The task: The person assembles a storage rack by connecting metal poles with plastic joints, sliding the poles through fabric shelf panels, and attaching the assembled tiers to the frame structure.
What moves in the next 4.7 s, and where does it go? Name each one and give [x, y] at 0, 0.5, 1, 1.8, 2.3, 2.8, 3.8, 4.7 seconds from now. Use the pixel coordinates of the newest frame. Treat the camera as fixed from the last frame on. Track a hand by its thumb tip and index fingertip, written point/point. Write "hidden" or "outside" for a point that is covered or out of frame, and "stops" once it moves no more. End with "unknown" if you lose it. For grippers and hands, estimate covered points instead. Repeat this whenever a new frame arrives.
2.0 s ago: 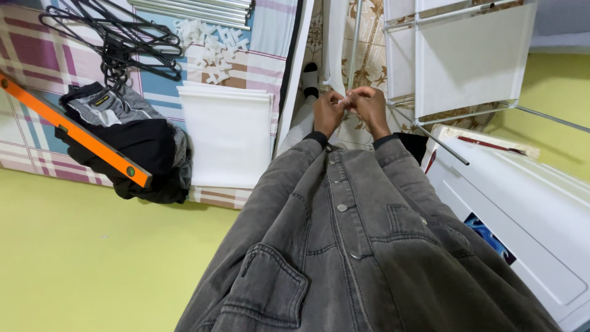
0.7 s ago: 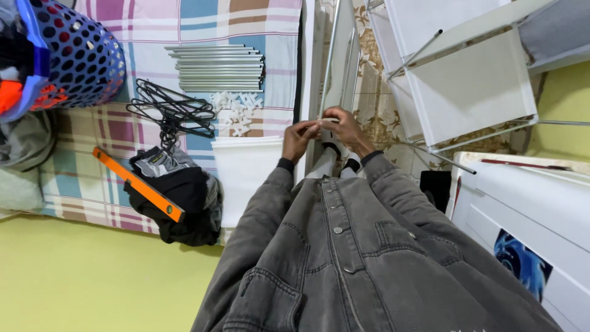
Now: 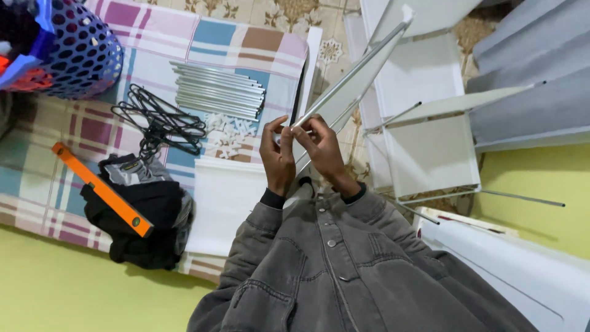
white two-panel fabric shelf tier with metal poles: [334, 115] [330, 131] [343, 141] [342, 151] [348, 155] [344, 127] [320, 119] [394, 134]
left hand: [288, 129]/[287, 118] [212, 111]/[223, 118] [205, 91]/[216, 114] [218, 82]/[230, 109] [227, 83]/[238, 110] [198, 27]/[203, 53] [224, 78]/[237, 95] [390, 186]/[395, 162]
right hand: [296, 130]/[295, 127] [452, 57]/[474, 31] [476, 82]/[457, 88] [496, 87]/[477, 114] [506, 97]/[491, 127] [442, 117]/[446, 137] [400, 116]/[411, 99] [419, 106]/[412, 108]

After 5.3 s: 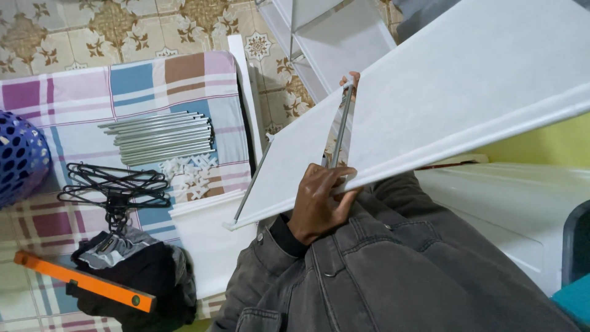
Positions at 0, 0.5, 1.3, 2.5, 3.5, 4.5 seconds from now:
white two-panel fabric shelf tier with metal poles: [343, 131] [344, 134] [290, 139] [205, 81] [325, 8] [348, 4]
left hand: [358, 191]/[353, 172] [355, 196]/[350, 184] [221, 151]/[230, 150] [145, 170]/[169, 170] [277, 77]/[274, 70] [302, 67]/[302, 58]
right hand: [353, 100]/[351, 101] [369, 106]/[367, 106] [355, 110]/[357, 102] [329, 151]/[326, 153] [393, 130]/[388, 131] [381, 128]/[376, 133]

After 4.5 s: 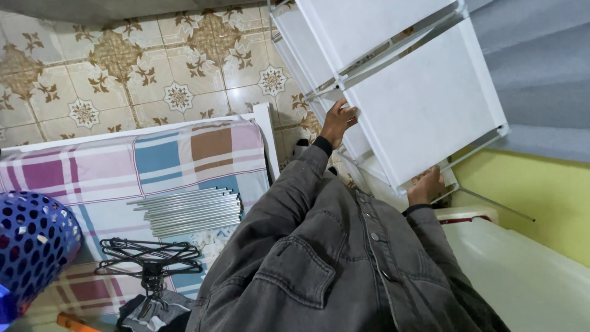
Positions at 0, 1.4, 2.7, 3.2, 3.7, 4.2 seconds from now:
white two-panel fabric shelf tier with metal poles: [401, 48] [368, 64] [413, 104] [435, 97] stops
left hand: [355, 108]/[354, 99] [333, 110]/[335, 106] [394, 172]/[396, 165] [413, 157]/[408, 144] [416, 151]/[412, 143] [418, 148]/[412, 143]
right hand: [436, 164]/[431, 169] [403, 168]/[399, 171] [428, 160]/[426, 158] [431, 133]/[433, 135] stops

